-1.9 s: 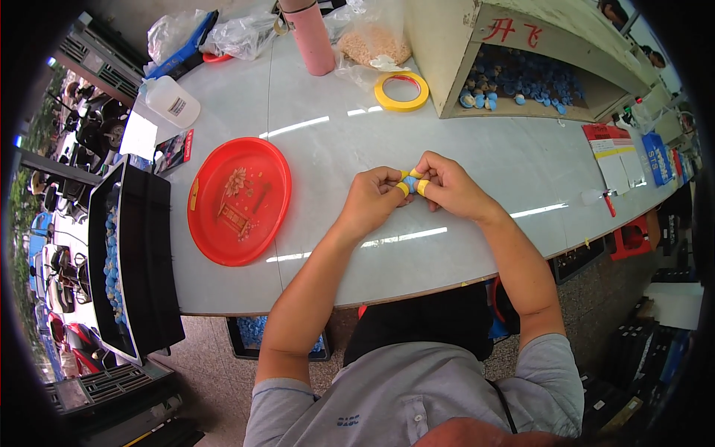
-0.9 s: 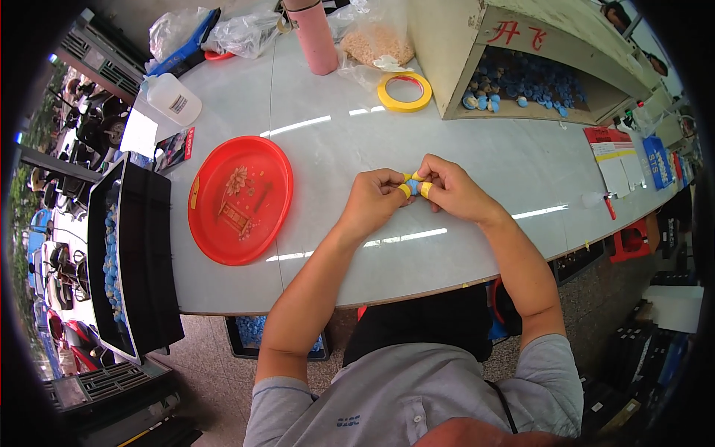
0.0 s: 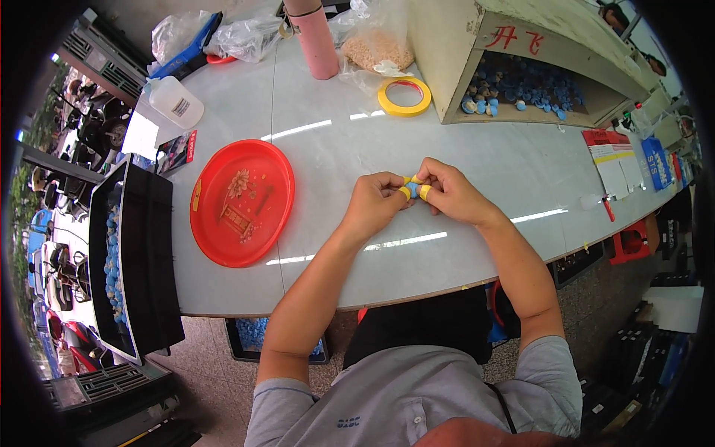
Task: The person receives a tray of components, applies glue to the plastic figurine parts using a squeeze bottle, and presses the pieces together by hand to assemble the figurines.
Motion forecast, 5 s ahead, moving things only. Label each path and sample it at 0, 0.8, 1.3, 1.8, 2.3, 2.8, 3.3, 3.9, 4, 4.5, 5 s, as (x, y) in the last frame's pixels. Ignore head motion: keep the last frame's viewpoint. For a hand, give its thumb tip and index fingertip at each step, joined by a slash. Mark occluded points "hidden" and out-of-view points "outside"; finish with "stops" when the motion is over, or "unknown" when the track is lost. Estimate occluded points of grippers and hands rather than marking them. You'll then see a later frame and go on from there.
left hand: (407, 190)/(409, 184) (408, 186)/(411, 183) (409, 191)/(411, 186) (408, 193)/(411, 186) (407, 192)/(409, 186) (408, 191)/(410, 184) (408, 182)/(407, 175) (407, 170)/(413, 176) (408, 170)/(414, 178) (409, 172)/(415, 182) (404, 176)/(417, 179)
right hand: (421, 190)/(422, 185) (425, 188)/(421, 181) (423, 191)/(423, 186) (423, 191)/(423, 186) (423, 191)/(422, 186) (422, 190)/(422, 184) (423, 186)/(428, 180) (409, 202)/(426, 183) (405, 209)/(429, 188) (405, 211)/(428, 188) (410, 198)/(432, 177)

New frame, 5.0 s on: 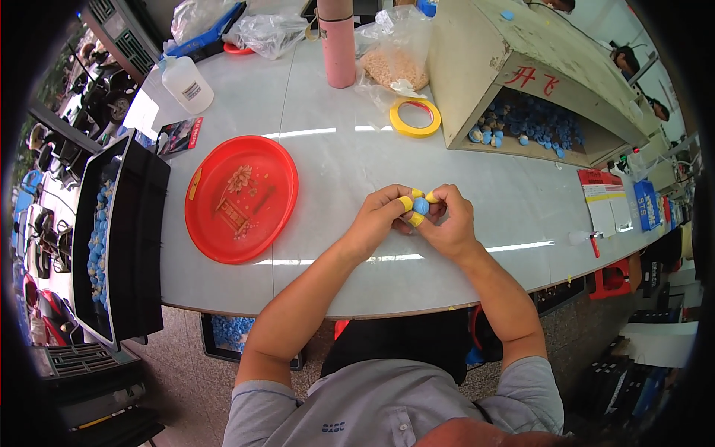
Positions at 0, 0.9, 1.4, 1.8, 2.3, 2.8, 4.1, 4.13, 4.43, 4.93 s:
small blue figurine head: (421, 206) (421, 204) (390, 177) (305, 184) (209, 198) stops
left hand: (406, 194)/(417, 198) (410, 199)/(421, 190) (383, 174)/(389, 162) (228, 190)/(213, 179) (212, 231)/(186, 219) (216, 266)/(195, 258) (208, 267)/(193, 258) (208, 267)/(193, 259) (212, 269)/(196, 260) (208, 280)/(190, 274)
right hand: (409, 216)/(433, 198) (407, 222)/(433, 199) (430, 195)/(439, 184) (418, 189)/(430, 182) (409, 193)/(424, 183) (407, 193)/(423, 182) (399, 186)/(417, 177) (399, 187)/(416, 178) (398, 191)/(414, 181) (392, 207)/(405, 195)

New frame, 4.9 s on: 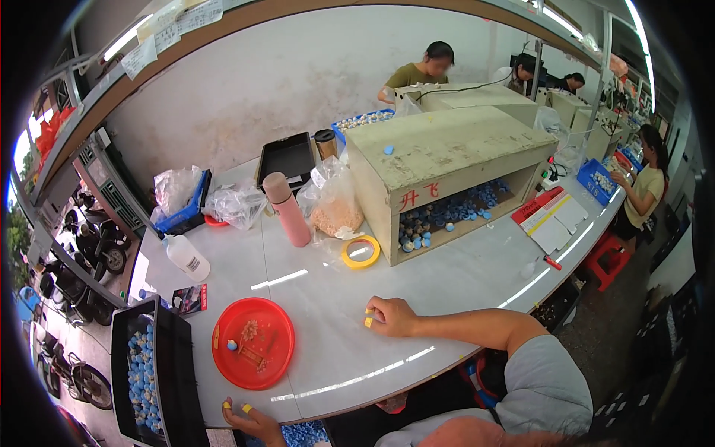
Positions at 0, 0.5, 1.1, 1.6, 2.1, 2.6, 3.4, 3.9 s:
left hand: (243, 406)/(227, 402) (256, 404)/(236, 402) (267, 411)/(258, 414) (248, 403)/(231, 402) (250, 402)/(231, 399) (396, 342)/(393, 327) (379, 313)/(381, 306) (381, 314)/(379, 305)
right hand: (367, 322)/(374, 310) (373, 320)/(379, 310) (375, 322)/(380, 311) (370, 322)/(375, 314) (329, 222)/(331, 202) (390, 294)/(385, 281) (426, 329)/(428, 311) (427, 329)/(428, 312)

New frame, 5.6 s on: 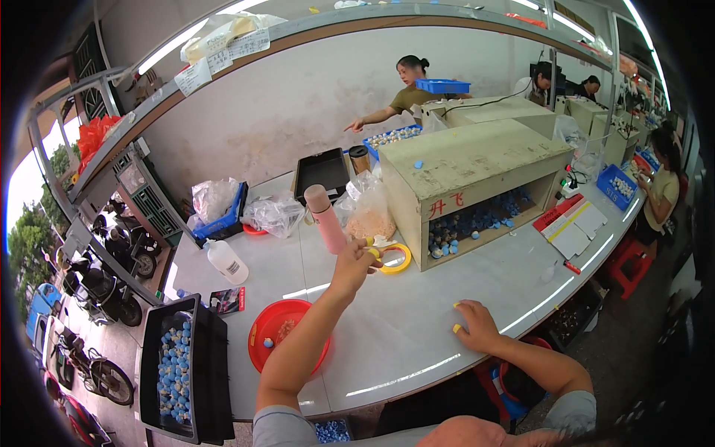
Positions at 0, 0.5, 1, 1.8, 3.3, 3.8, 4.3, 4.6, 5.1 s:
round red plastic plate: (288, 339) (288, 339) (288, 339) (288, 339) (287, 375) (283, 410) (288, 401) (290, 388) (300, 379)
blue tray of figurine parts: (444, 86) (444, 86) (444, 86) (404, 106) (325, 310) (324, 314) (299, 309) (296, 311) (284, 294)
left hand: (374, 250)/(375, 243) (379, 371)/(370, 358) (390, 434)/(377, 426) (367, 381)/(352, 371) (270, 404)/(248, 397) (265, 440)/(246, 432) (269, 432)/(251, 422) (271, 421)/(253, 412) (279, 411)/(262, 402)
right hand: (458, 324)/(459, 305) (437, 323)/(434, 310) (407, 355)/(402, 344) (414, 100)/(427, 109) (416, 296)/(386, 271) (381, 289)/(360, 280) (339, 268)/(335, 249) (344, 324)/(357, 293) (335, 285)/(340, 263)

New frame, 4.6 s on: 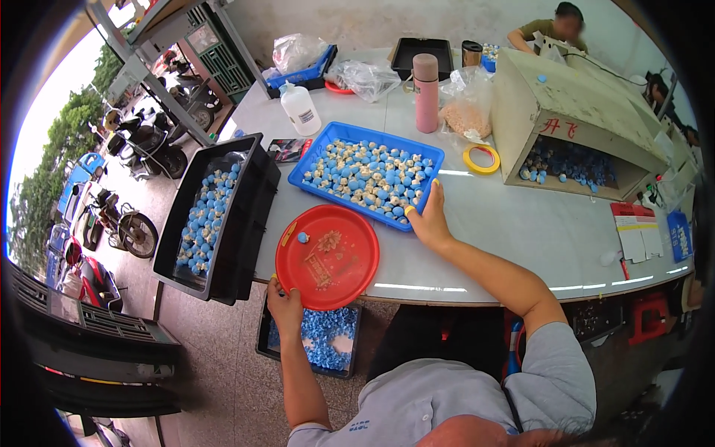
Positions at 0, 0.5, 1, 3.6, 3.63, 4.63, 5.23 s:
round red plastic plate: (327, 257) (341, 250) (364, 241) (324, 237) (323, 237) (307, 237) (310, 235)
blue tray of figurine parts: (366, 174) (356, 155) (364, 156) (364, 156) (366, 155) (381, 156) (381, 154)
left hand: (292, 290)/(278, 275) (306, 280)/(290, 266) (327, 268)/(312, 255) (296, 269)/(278, 259) (295, 269)/(277, 259) (278, 269)/(262, 261) (333, 280)/(305, 271)
right hand: (409, 206)/(433, 180) (412, 164)/(423, 144) (431, 146)/(444, 126) (405, 192)/(405, 176) (404, 190)/(404, 175) (424, 190)/(427, 177) (435, 209)/(438, 185)

